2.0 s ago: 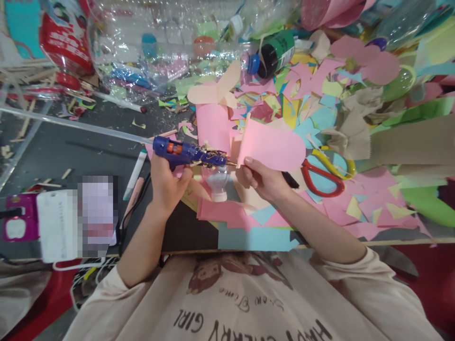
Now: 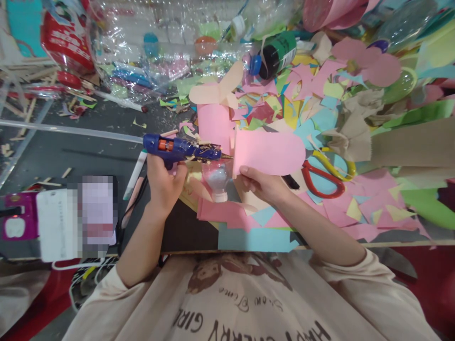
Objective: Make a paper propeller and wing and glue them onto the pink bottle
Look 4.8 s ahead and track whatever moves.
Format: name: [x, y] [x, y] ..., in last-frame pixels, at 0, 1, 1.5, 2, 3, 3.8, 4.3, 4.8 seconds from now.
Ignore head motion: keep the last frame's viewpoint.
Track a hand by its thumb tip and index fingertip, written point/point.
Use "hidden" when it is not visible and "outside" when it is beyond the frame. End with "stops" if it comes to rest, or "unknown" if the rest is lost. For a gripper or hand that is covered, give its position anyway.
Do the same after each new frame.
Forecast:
blue hot glue gun: [173, 151] [165, 147] [161, 146] [157, 144] [153, 143] [87, 131] [111, 134] [111, 134]
pink paper wing: [269, 153] [266, 155] [265, 155] [264, 155] [263, 155] [265, 150] [275, 145] [286, 143]
left hand: [179, 165]/[170, 147] [174, 161]/[168, 146] [169, 160]/[165, 147] [170, 160]/[161, 147] [164, 158]/[158, 143] [120, 153]/[91, 138] [152, 136]/[145, 123] [214, 141]/[206, 117]

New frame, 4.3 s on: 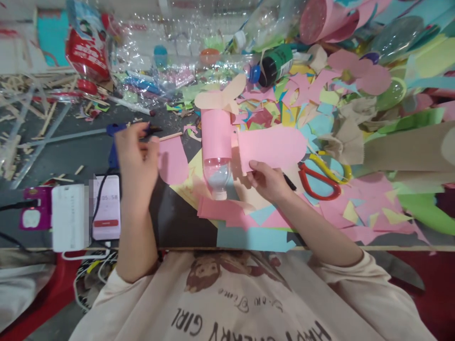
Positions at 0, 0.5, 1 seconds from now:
pink paper wing: [272, 148] [283, 146] [282, 146]
pink-wrapped plastic bottle with paper propeller: [217, 141] [223, 144] [224, 153]
left hand: [160, 137]/[153, 126] [215, 143]/[209, 121] [215, 155]/[207, 146]
right hand: [246, 162]/[253, 175] [253, 156]/[246, 149] [252, 158]/[247, 152]

